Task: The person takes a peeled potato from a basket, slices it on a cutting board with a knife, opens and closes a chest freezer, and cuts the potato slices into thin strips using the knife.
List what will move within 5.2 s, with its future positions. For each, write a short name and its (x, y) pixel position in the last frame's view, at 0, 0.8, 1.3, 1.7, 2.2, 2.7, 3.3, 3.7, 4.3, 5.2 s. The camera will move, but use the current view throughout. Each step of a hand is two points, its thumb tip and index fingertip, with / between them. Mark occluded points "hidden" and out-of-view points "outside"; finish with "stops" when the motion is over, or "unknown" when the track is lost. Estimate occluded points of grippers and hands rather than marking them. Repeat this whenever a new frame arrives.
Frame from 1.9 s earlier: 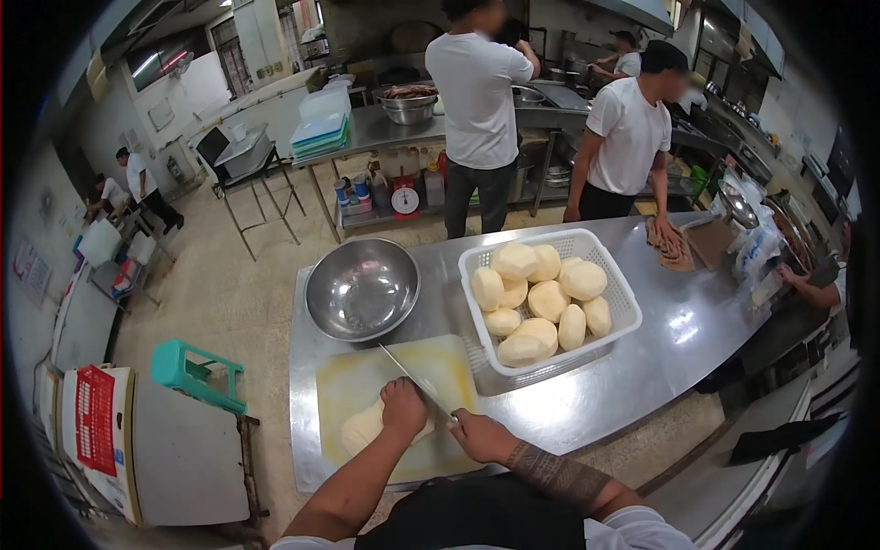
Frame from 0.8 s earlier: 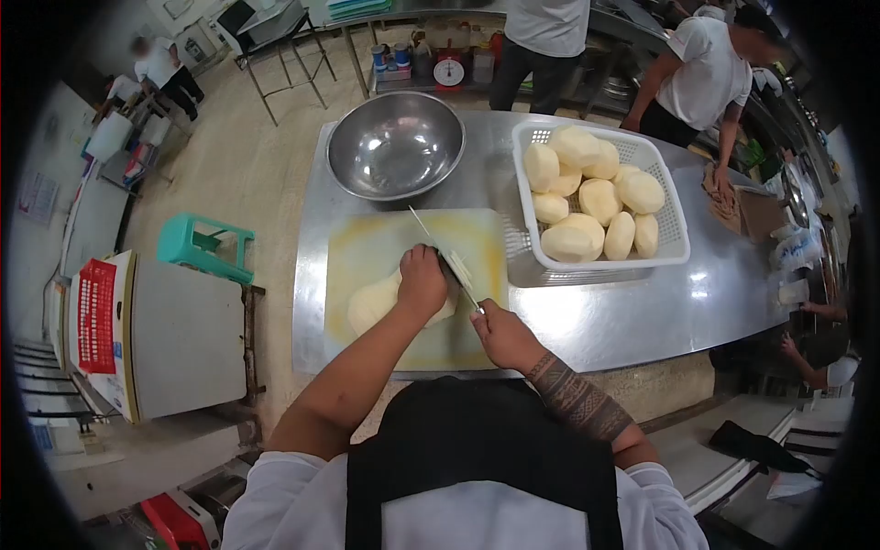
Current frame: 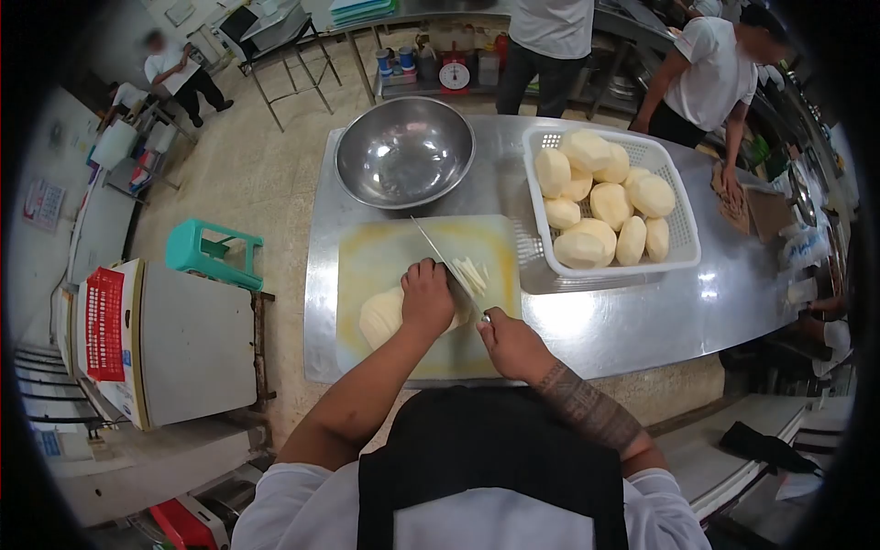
large kitchen knife: (451, 271) (456, 282) (444, 276) (454, 290) (454, 294) (459, 296) (458, 266) (460, 262) (458, 285) (434, 272)
left hand: (443, 287)/(441, 273) (442, 287)/(439, 274) (427, 272)/(425, 260) (450, 297)/(449, 291) (442, 280)/(445, 283) (464, 271)/(466, 272) (459, 321)/(465, 311) (465, 301)/(466, 296) (446, 226)/(457, 218) (431, 288)/(430, 277)
right hand: (483, 327)/(491, 321) (478, 328)/(489, 328) (474, 330)/(486, 331) (473, 330)/(486, 329) (470, 335)/(484, 335) (476, 329)/(487, 329) (491, 313)/(496, 324) (495, 313)/(499, 324) (482, 325)/(493, 325) (470, 329)/(480, 324)

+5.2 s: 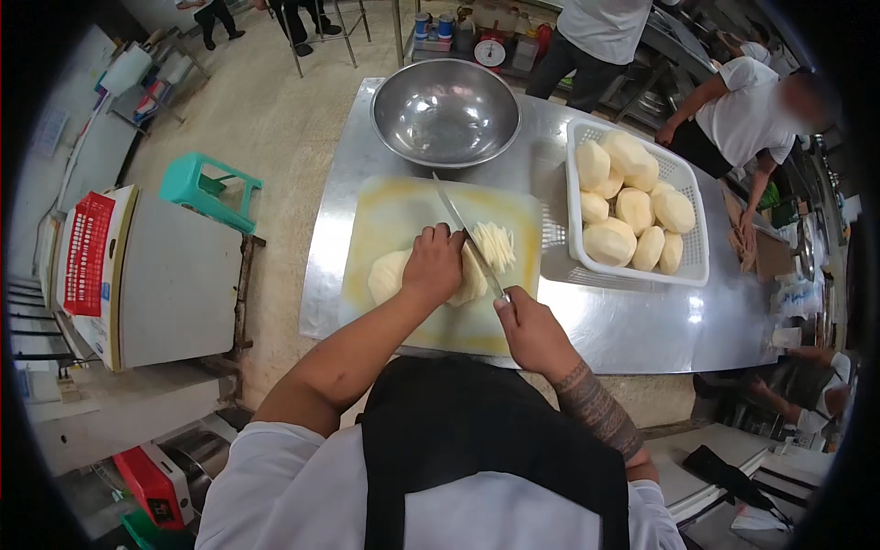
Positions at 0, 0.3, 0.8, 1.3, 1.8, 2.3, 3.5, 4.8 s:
large kitchen knife: (469, 238) (468, 237) (465, 239) (474, 236) (507, 230) (525, 230) (459, 263) (565, 293)
left hand: (454, 255)/(455, 243) (454, 254)/(453, 243) (453, 258)/(452, 239) (440, 248)/(440, 240) (460, 274)/(475, 267) (439, 243)/(438, 244) (475, 256)/(478, 251) (508, 269)/(516, 247)
right hand: (499, 303)/(505, 300) (495, 304)/(501, 302) (496, 305)/(502, 308) (507, 293)/(513, 306) (533, 294)/(537, 303) (541, 294)/(542, 310) (472, 318)/(487, 316) (555, 365)/(559, 366)

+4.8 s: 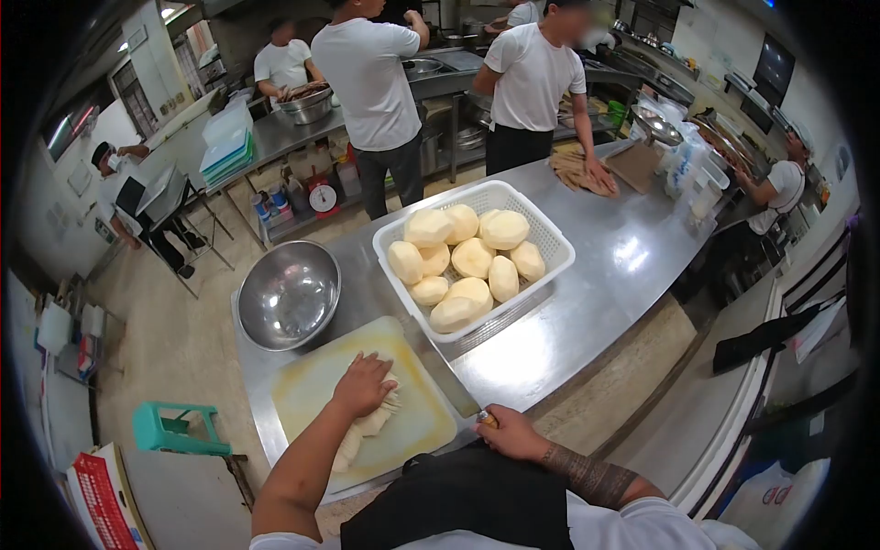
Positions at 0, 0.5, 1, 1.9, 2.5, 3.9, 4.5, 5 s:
large kitchen knife: (443, 373) (418, 366) (412, 373) (404, 374) (342, 398) (334, 397) (343, 395) (329, 398)
left hand: (392, 385)/(390, 364) (330, 419)/(311, 398) (346, 430)/(326, 408) (338, 422)/(324, 406) (348, 409)/(345, 397) (348, 409)/(342, 402) (349, 409)/(343, 400) (346, 419)/(345, 407)
right hand: (474, 429)/(483, 426) (453, 417)/(461, 419) (438, 425)/(451, 424) (432, 428)/(434, 411) (393, 434)/(393, 416) (377, 431)/(387, 423) (385, 429)/(396, 421) (375, 435)/(387, 426)

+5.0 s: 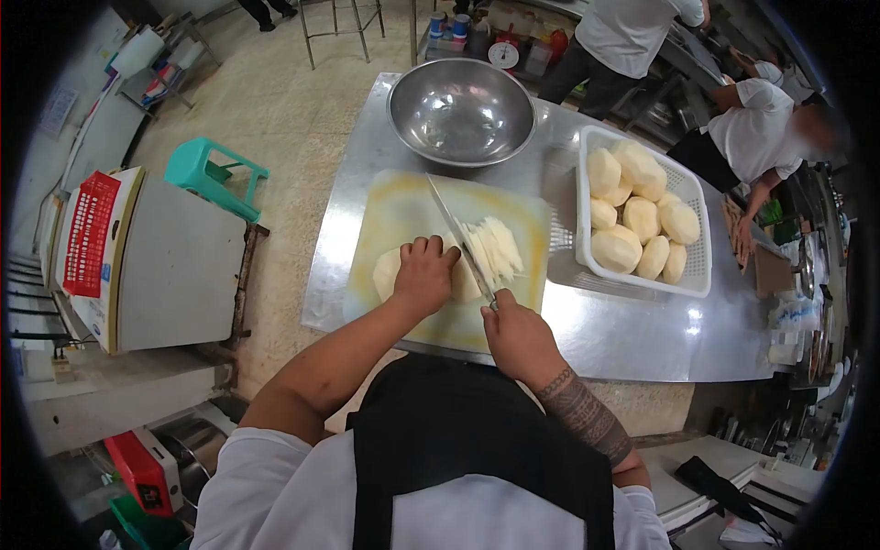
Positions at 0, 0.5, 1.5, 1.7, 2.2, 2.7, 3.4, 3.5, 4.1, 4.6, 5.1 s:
large kitchen knife: (462, 242) (460, 248) (473, 263) (474, 264) (477, 266) (475, 267) (476, 254) (476, 252) (475, 252) (473, 268) (474, 274)
pile of thin potato strips: (495, 247) (495, 247) (495, 247) (495, 247) (495, 247) (495, 247) (495, 247) (495, 247) (495, 247) (499, 258) (504, 268)
left hand: (445, 270)/(452, 257) (447, 270)/(452, 254) (448, 233)/(449, 223) (455, 264)/(443, 253) (458, 254)/(445, 247) (469, 212)/(459, 196) (439, 253)/(439, 246) (440, 250)/(438, 246) (455, 242)/(448, 244) (486, 232)/(493, 230) (513, 247)/(512, 242)

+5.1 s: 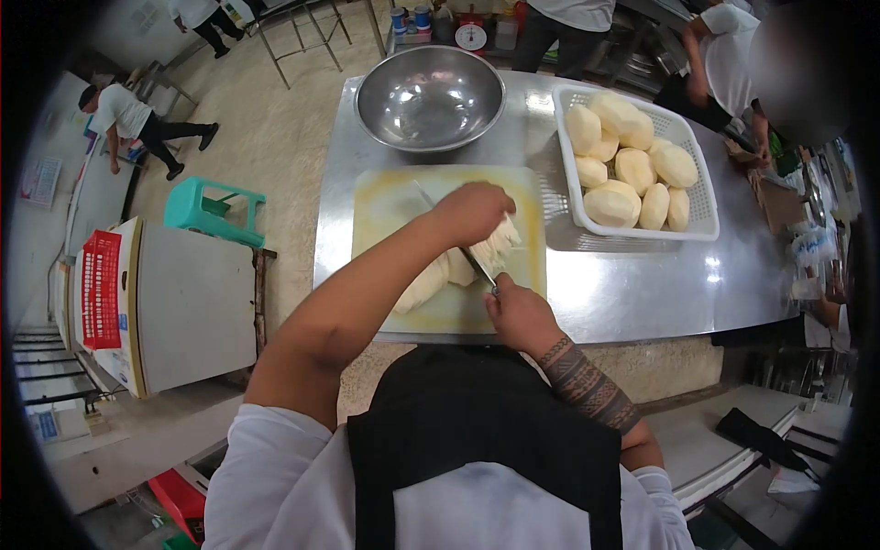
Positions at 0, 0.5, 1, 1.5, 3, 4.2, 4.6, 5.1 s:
large kitchen knife: (467, 254) (451, 234) (443, 229) (443, 233) (481, 209) (465, 239) (467, 235) (482, 226)
pile of thin potato strips: (495, 243) (468, 232) (468, 232) (468, 232) (468, 232) (487, 233) stops
left hand: (501, 220)/(501, 216) (438, 247)/(438, 240) (438, 249)/(437, 237) (436, 250)/(435, 239) (438, 240)/(433, 239) (462, 229)/(466, 230) (471, 209)/(467, 198) (468, 236)/(461, 229)
right hand: (489, 299)/(503, 293) (487, 294)/(500, 290) (478, 293)/(492, 290) (475, 296)/(489, 290) (515, 274)/(530, 282) (496, 288)/(508, 282) (502, 286)/(512, 281) (505, 286)/(517, 282)

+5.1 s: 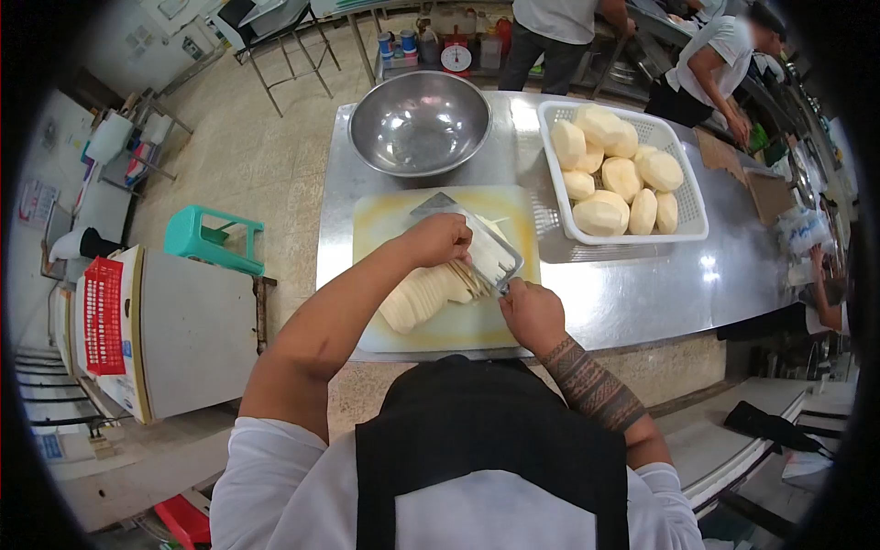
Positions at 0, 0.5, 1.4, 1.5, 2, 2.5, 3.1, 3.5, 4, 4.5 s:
large kitchen knife: (477, 245) (460, 268) (517, 249) (525, 248) (521, 253) (523, 250) (451, 253) (436, 256) (434, 257) (428, 256)
left hand: (465, 255)/(457, 248) (494, 219)/(485, 212) (447, 202)/(443, 194) (428, 214)/(422, 212) (426, 227)/(424, 224) (467, 234)/(474, 226) (427, 271)/(426, 257) stops
right hand: (503, 301)/(514, 296) (496, 321)/(511, 315) (543, 310)/(554, 315) (550, 308)/(560, 313) (540, 315)/(549, 320) (543, 313)/(550, 317) (491, 322)/(498, 302) (472, 315)/(481, 307) (470, 319)/(479, 309) (466, 324)/(477, 313)

